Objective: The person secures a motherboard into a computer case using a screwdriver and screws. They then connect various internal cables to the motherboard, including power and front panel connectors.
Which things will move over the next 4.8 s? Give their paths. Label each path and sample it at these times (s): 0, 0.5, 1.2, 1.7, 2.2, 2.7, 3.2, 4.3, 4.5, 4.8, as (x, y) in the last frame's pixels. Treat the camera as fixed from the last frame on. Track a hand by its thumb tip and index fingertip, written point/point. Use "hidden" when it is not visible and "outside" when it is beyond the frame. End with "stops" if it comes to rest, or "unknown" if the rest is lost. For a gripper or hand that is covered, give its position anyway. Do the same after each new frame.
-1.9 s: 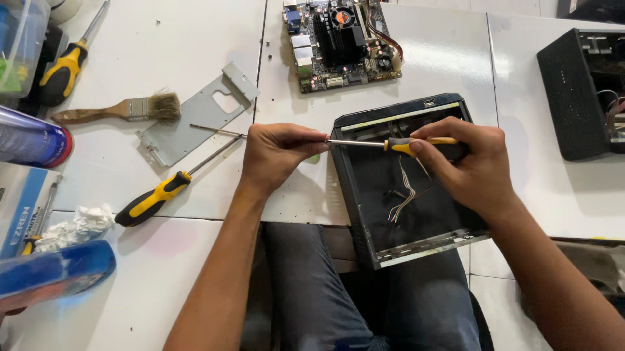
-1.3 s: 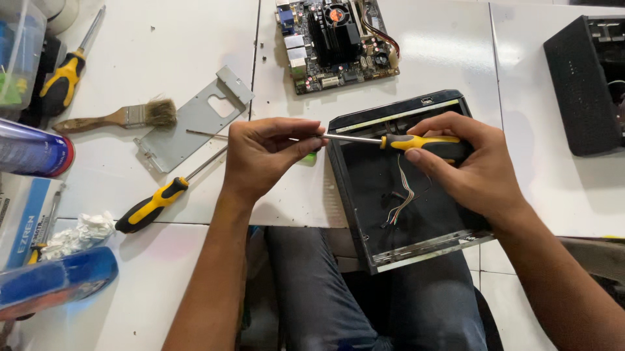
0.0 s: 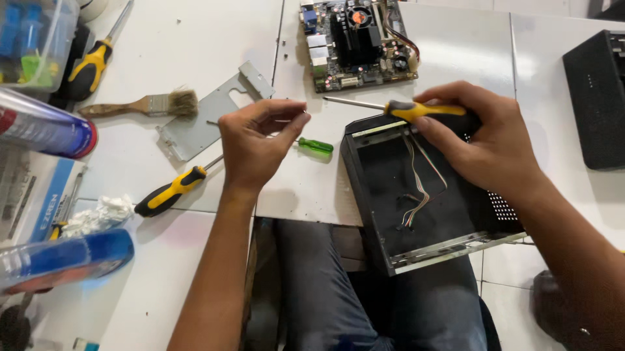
yellow and black screwdriver: (400, 108) (295, 121) (357, 112) stops
yellow and black screwdriver: (188, 179) (188, 179) (271, 134) (369, 74) (373, 116) (373, 122) (371, 136) (414, 166) (444, 180) (449, 197)
small screw: (306, 109) (203, 129) (177, 110) (319, 87) (352, 114) (353, 121) (356, 129) (359, 91) (391, 100) (401, 129)
left hand: (307, 118)/(301, 106) (204, 132)/(200, 126) (175, 108)/(166, 103) (317, 109)/(304, 74) (352, 130)/(344, 102) (351, 133)/(347, 109) (354, 140)/(356, 102) (382, 113)/(342, 72) (382, 120)/(365, 92) (368, 136)/(368, 111)
right hand: (417, 122)/(419, 103) (301, 125)/(298, 106) (225, 114)/(216, 109) (379, 93)/(382, 82) (394, 126)/(380, 113) (393, 129)/(383, 125) (388, 144)/(375, 143) (423, 204)/(422, 162) (452, 215)/(453, 175) (466, 231)/(458, 192)

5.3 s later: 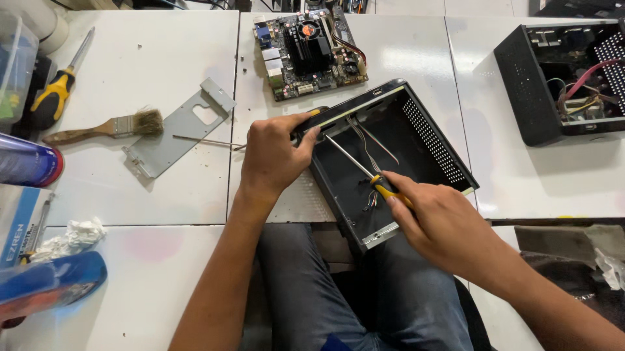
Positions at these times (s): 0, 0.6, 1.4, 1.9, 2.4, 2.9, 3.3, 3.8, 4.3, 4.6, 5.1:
yellow and black screwdriver: (384, 187) (371, 186) (369, 183) (368, 184) (377, 166) (376, 169) (379, 165) (380, 176) (382, 180) (386, 186) (388, 178)
open black computer case: (388, 166) (386, 166) (386, 162) (385, 163) (386, 139) (385, 139) (388, 139) (393, 145) stops
left hand: (317, 130)/(313, 113) (316, 128)/(311, 113) (315, 128)/(312, 113) (315, 127)/(310, 113) (313, 124)/(303, 112) (309, 125)/(296, 114) (310, 123)/(296, 115) (316, 130)/(302, 120) (318, 131)/(304, 124) stops
right hand: (390, 204)/(381, 174) (376, 198)/(369, 171) (377, 196)/(368, 173) (368, 198)/(374, 182) (376, 186)/(380, 160) (380, 194)/(384, 160) (385, 178)/(387, 160) (394, 186)/(390, 172) (395, 201)/(390, 173) (395, 204)/(394, 175) (396, 198)/(401, 172)

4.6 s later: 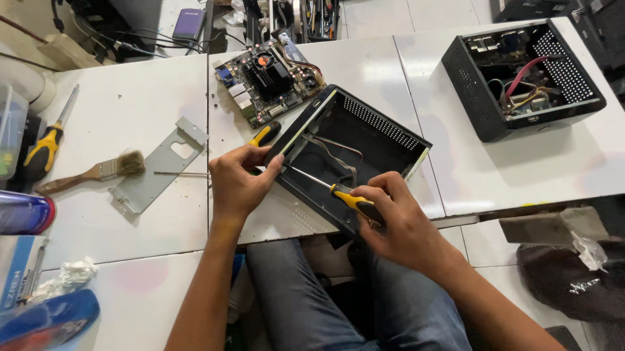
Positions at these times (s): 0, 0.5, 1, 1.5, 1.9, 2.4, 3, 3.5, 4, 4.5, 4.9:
yellow and black screwdriver: (344, 196) (345, 188) (348, 185) (348, 184) (348, 181) (351, 177) (348, 182) stops
right hand: (356, 212)/(349, 186) (356, 206)/(355, 181) (359, 205)/(356, 182) (361, 199)/(359, 176) (363, 188)/(361, 167) (365, 181)/(362, 169) (361, 185)/(353, 176) (364, 191)/(362, 177) (362, 192)/(360, 175) (366, 195)/(359, 180) (365, 199)/(361, 174)

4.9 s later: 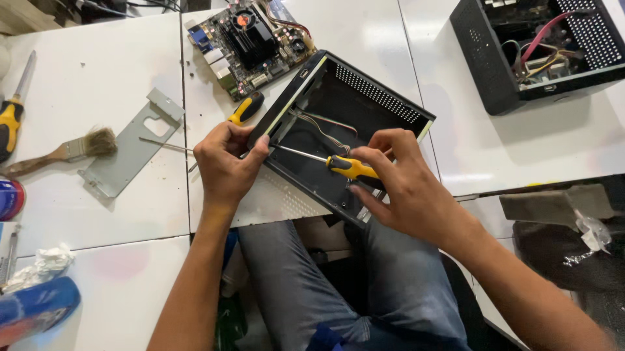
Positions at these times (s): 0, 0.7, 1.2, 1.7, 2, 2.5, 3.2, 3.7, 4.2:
yellow and black screwdriver: (340, 164) (344, 160) (342, 159) (338, 166) (333, 178) (338, 174) (339, 170) (339, 162) (351, 172)
open black computer case: (342, 137) (342, 138) (340, 140) (341, 136) (342, 138) (341, 137) (342, 137) (345, 135) (351, 146)
right hand: (357, 181)/(352, 154) (364, 179)/(359, 147) (361, 170)/(353, 153) (350, 184)/(353, 162) (347, 197)/(346, 178) (354, 192)/(342, 169) (347, 190)/(343, 161) (343, 182)/(340, 156) (355, 186)/(352, 172)

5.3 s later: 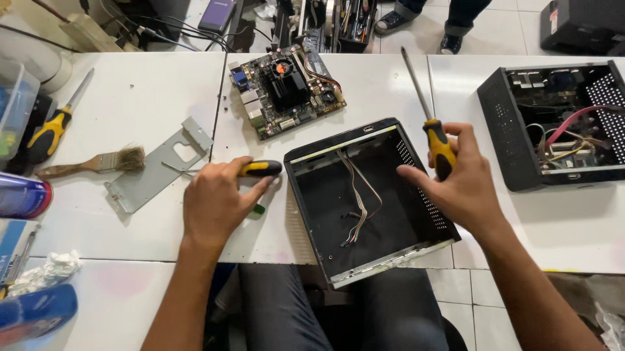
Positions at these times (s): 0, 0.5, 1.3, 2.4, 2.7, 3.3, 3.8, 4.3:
yellow and black screwdriver: (244, 170) (233, 192) stops
yellow and black screwdriver: (436, 134) (437, 130) (459, 174) stops
open black computer case: (371, 202) (371, 202) (373, 206) (388, 230) stops
motherboard with fan: (286, 90) (286, 90) (263, 72) (308, 116) (349, 154) (335, 150) (330, 161) (343, 185)
front panel wire bundle: (359, 200) (359, 200) (359, 200) (431, 119) (431, 122) (432, 128) (438, 126) (433, 125)
left hand: (267, 180)/(249, 163) (260, 134)/(248, 112) (241, 85)/(220, 62) (261, 149)/(242, 87) (302, 175)/(295, 111) (303, 180)/(288, 124) (336, 203)/(275, 184) (256, 212)/(288, 171)
right hand: (405, 167)/(436, 137) (437, 146)/(445, 136) (370, 148)/(368, 134) (417, 108)/(414, 129) (402, 118)/(404, 132) (402, 114)/(403, 129) (414, 106)/(386, 149) (379, 124)/(379, 138)

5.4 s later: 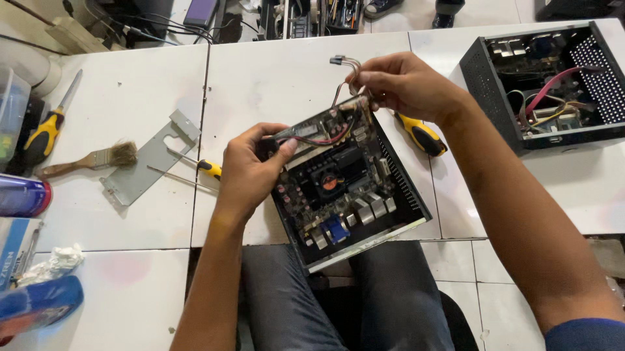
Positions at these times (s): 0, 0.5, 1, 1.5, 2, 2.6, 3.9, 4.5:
open black computer case: (350, 190) (351, 190) (363, 199) (365, 205) (373, 219) (366, 226) (349, 203) (351, 203)
motherboard with fan: (334, 177) (341, 184) (356, 196) (361, 204) (370, 216) (369, 228) (353, 217) (349, 216)
front panel wire bundle: (352, 74) (336, 73) (337, 81) (335, 89) (331, 102) (344, 103) (350, 103) (358, 97)
left hand: (294, 140)/(293, 131) (323, 156)/(302, 129) (334, 175)/(326, 138) (336, 174)/(333, 155) (363, 190)/(347, 167) (381, 252)/(355, 197) (384, 282)/(366, 198) (380, 281)/(366, 194)
right hand: (362, 75)/(348, 80) (342, 75)/(341, 84) (340, 81)/(339, 91) (337, 89)/(335, 97) (327, 102)/(327, 94) (334, 89)/(345, 94) (356, 93)/(361, 89) (358, 85)/(369, 89)

